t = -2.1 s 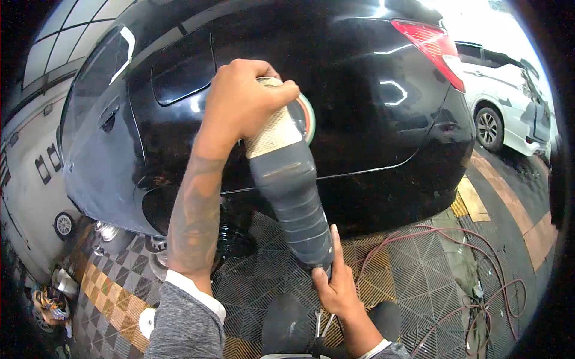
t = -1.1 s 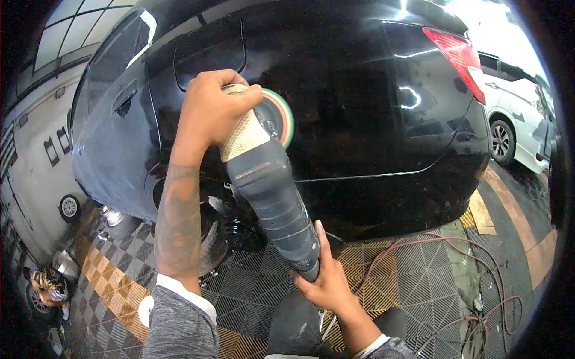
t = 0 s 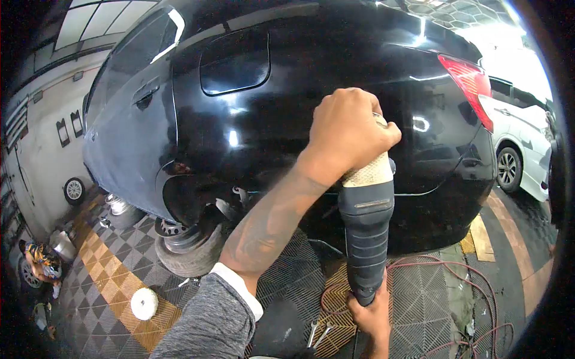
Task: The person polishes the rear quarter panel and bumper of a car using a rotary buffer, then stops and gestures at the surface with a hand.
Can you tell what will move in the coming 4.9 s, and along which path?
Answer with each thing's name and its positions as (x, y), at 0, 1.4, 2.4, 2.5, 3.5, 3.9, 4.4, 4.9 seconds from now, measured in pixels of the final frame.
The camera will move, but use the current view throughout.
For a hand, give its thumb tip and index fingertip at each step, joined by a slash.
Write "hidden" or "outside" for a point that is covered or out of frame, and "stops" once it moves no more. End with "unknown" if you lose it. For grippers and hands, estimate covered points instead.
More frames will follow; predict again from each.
black rotary buffer with green pad: (367, 205) (366, 197) (271, 196) (246, 199) (371, 215) (296, 203) (238, 197) (322, 217)
left hand: (392, 129)/(371, 119) (368, 128)/(355, 123) (251, 136)/(243, 130) (231, 136)/(222, 131) (385, 141)/(369, 136) (297, 129)/(280, 122) (220, 130)/(215, 137) (326, 142)/(308, 133)
right hand: (351, 297)/(382, 255) (356, 295)/(374, 269) (299, 284)/(318, 242) (282, 280)/(301, 234) (357, 300)/(381, 266) (315, 288)/(342, 243) (283, 284)/(302, 234) (330, 299)/(355, 256)

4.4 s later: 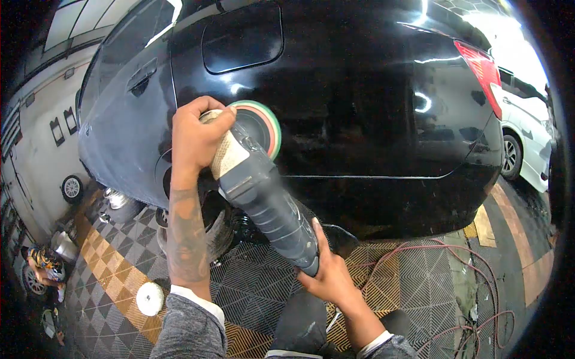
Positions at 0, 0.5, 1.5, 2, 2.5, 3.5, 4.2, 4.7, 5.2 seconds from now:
black rotary buffer with green pad: (252, 183) (345, 202) (281, 184) (415, 192) (308, 177) (302, 194) (230, 189) (277, 190) (251, 188)
left hand: (231, 109)/(224, 117) (353, 121)/(332, 111) (261, 103)/(251, 108) (442, 117)/(421, 104) (323, 99)/(306, 91) (332, 118)/(315, 106) (221, 119)/(211, 120) (290, 114)/(276, 109) (250, 119)/(240, 112)
right hand: (302, 274)/(320, 220) (349, 287)/(374, 242) (323, 275)/(342, 220) (389, 285)/(406, 251) (318, 277)/(351, 226) (298, 279)/(332, 236) (254, 269)/(281, 227) (292, 278)/(322, 234) (274, 276)/(303, 232)

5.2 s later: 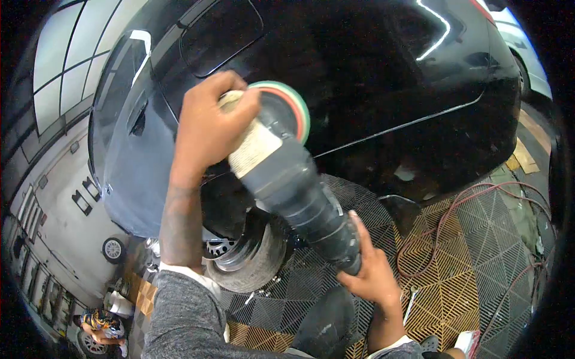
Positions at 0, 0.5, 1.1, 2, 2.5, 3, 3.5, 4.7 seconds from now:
black rotary buffer with green pad: (285, 178) (259, 185) (377, 147) (252, 190) (279, 182) (304, 169) (238, 191) (317, 183)
left hand: (256, 96)/(242, 97) (221, 113)/(212, 121) (380, 48)/(354, 42) (215, 120)/(207, 128) (246, 107)/(234, 112) (285, 79)/(267, 84) (201, 125)/(194, 133) (314, 111)/(317, 87)
right hand: (341, 274)/(359, 212) (319, 276)/(333, 215) (388, 265)/(413, 204) (313, 275)/(326, 218) (338, 275)/(354, 214) (356, 270)/(377, 208) (300, 276)/(314, 218) (305, 240)/(355, 170)

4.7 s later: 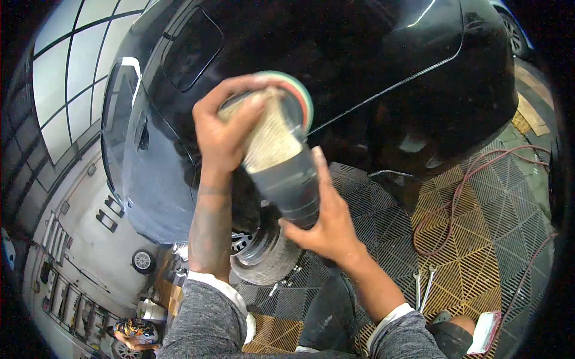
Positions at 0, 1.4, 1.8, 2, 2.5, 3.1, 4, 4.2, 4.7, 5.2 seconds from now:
black rotary buffer with green pad: (280, 166) (272, 171) (266, 175) (273, 169) (310, 144) (299, 149) (308, 144) (318, 137) (300, 154) (305, 155)
left hand: (258, 103)/(263, 80) (264, 122)/(270, 104) (248, 127)/(253, 110) (261, 118)/(267, 100) (319, 77)/(327, 61) (293, 85)/(300, 69) (306, 76)/(315, 60) (332, 66)/(336, 51) (314, 98)/(322, 79) (318, 98)/(325, 80)
right hand: (286, 221)/(322, 149) (265, 221)/(303, 163) (262, 223)/(300, 165) (264, 220)/(306, 161) (288, 201)/(346, 141) (282, 210)/(335, 147) (286, 207)/(345, 144) (293, 202)/(352, 139) (273, 207)/(329, 150) (278, 206)/(334, 152)

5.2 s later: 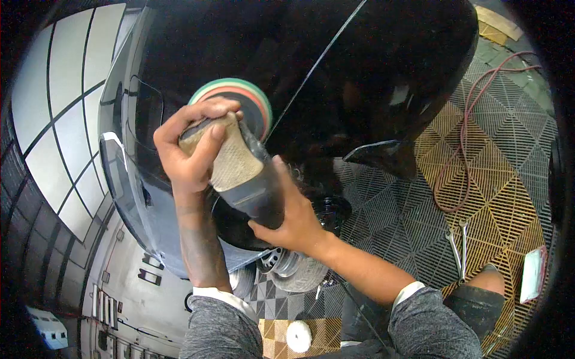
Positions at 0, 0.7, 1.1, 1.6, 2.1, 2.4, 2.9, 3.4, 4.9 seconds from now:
black rotary buffer with green pad: (245, 175) (238, 148) (228, 172) (222, 178) (211, 214) (221, 217) (225, 209) (233, 194) (238, 157)
left hand: (220, 126)/(222, 106) (202, 78)/(209, 61) (180, 119)/(187, 99) (180, 124)/(187, 106) (165, 195)/(165, 180) (178, 207)/(175, 191) (184, 187)/(184, 168) (202, 162)/(202, 143) (201, 94)/(208, 76)
right hand: (255, 223)/(282, 157) (260, 214)/(286, 128) (254, 230)/(270, 152) (253, 231)/(264, 152) (244, 250)/(231, 193) (252, 250)/(242, 199) (251, 245)/(255, 189) (252, 233)/(267, 175) (260, 220)/(284, 138)

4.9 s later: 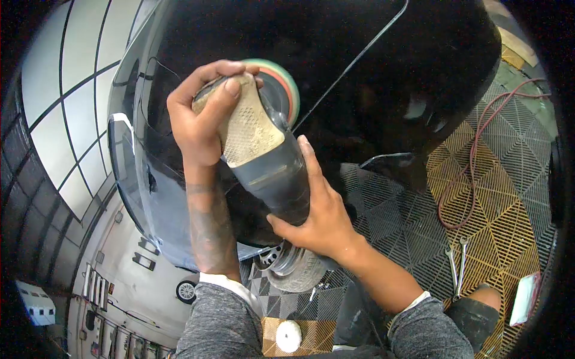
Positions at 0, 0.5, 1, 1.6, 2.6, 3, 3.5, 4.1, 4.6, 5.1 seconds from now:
black rotary buffer with green pad: (262, 153) (229, 198) (218, 211) (257, 161) (234, 215) (236, 215) (243, 204) (261, 170) (257, 179) (279, 148)
left hand: (233, 83)/(240, 65) (182, 171)/(185, 154) (165, 183)/(168, 169) (193, 82)/(205, 66) (187, 185)/(189, 168) (197, 187)/(198, 170) (203, 167)/(204, 148) (241, 111)/(246, 89) (228, 137)/(230, 116) (265, 82)/(272, 58)
right hand: (274, 219)/(308, 139) (257, 246)/(260, 181) (275, 280)/(279, 217) (327, 253)/(333, 179) (264, 266)/(271, 209) (260, 259)/(269, 214) (271, 254)/(282, 204) (271, 229)/(291, 177) (272, 234)/(287, 183) (282, 216)/(303, 163)

